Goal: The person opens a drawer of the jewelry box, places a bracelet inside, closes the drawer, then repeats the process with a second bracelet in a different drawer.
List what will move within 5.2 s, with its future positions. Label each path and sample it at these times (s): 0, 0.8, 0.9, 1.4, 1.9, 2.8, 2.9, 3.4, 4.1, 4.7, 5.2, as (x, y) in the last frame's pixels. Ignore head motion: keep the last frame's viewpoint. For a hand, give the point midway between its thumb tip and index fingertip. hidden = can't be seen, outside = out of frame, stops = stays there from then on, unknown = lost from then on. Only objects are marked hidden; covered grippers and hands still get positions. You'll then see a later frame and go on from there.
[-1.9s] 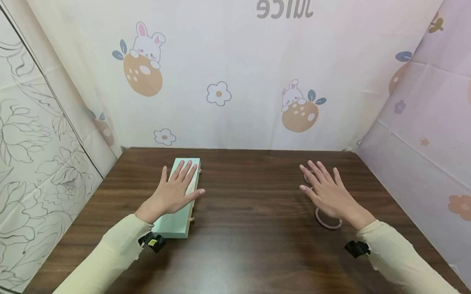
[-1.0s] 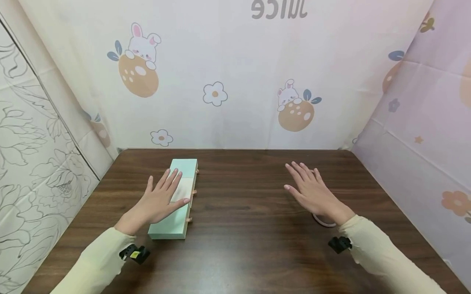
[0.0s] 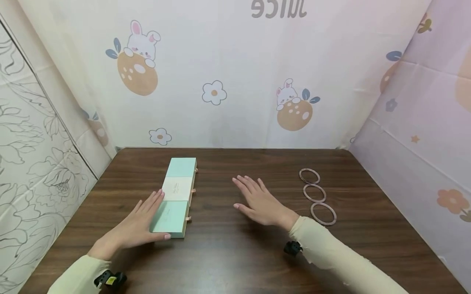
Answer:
mint green jewelry box with sliding drawer: (169, 219) (169, 219) (169, 219) (169, 219) (169, 219) (172, 220) (173, 221) (187, 218) (216, 208) (235, 204) (244, 202)
left hand: (174, 215) (167, 220) (167, 219) (167, 221) (168, 220) (170, 222) (171, 222) (184, 219) (214, 209) (234, 204) (244, 203)
right hand: (241, 192) (198, 219) (194, 221) (184, 227) (185, 226) (188, 226) (190, 226) (203, 223) (233, 213) (251, 208) (259, 206)

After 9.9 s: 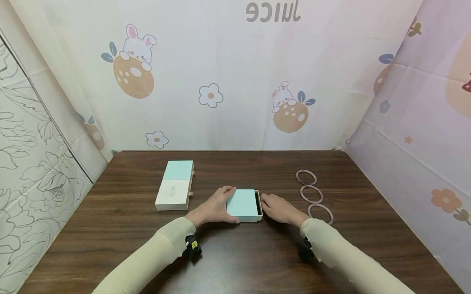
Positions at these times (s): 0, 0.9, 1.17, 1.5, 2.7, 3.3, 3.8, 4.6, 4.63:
right hand: (270, 206) (274, 206) (276, 206) (278, 206) (282, 207) (283, 207) stops

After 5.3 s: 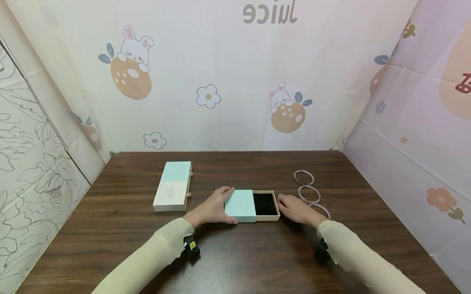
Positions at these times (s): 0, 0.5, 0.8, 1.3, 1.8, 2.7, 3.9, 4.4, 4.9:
pale purple bangle bracelet: (319, 214) (319, 214) (319, 214) (319, 214) (319, 214) (317, 214) (303, 202) (290, 198) (279, 198)
right hand: (286, 206) (292, 205) (302, 203) (318, 202) (334, 211) (334, 214) (319, 201) (306, 195) (295, 195)

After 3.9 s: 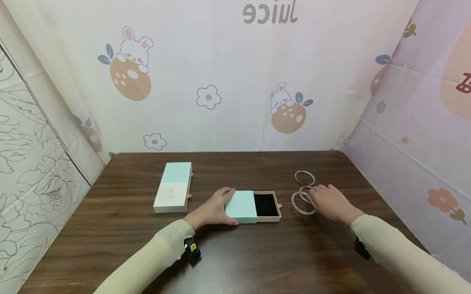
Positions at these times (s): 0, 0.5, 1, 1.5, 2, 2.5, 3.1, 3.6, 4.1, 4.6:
pale purple bangle bracelet: (304, 203) (291, 199) (280, 199) (274, 201) (270, 203) (268, 203) stops
right hand: (320, 202) (307, 196) (296, 196) (290, 197) (287, 199) (285, 200) stops

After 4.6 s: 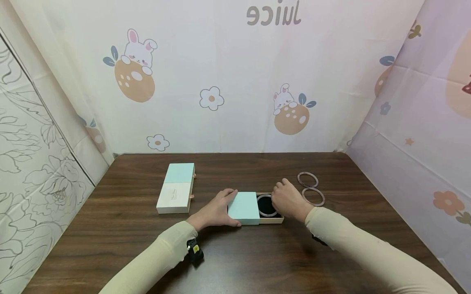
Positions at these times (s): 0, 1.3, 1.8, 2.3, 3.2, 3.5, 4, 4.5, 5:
right hand: (284, 201) (290, 197) (292, 210) (289, 211) (285, 210) (283, 210) (281, 210) (277, 210) (275, 210)

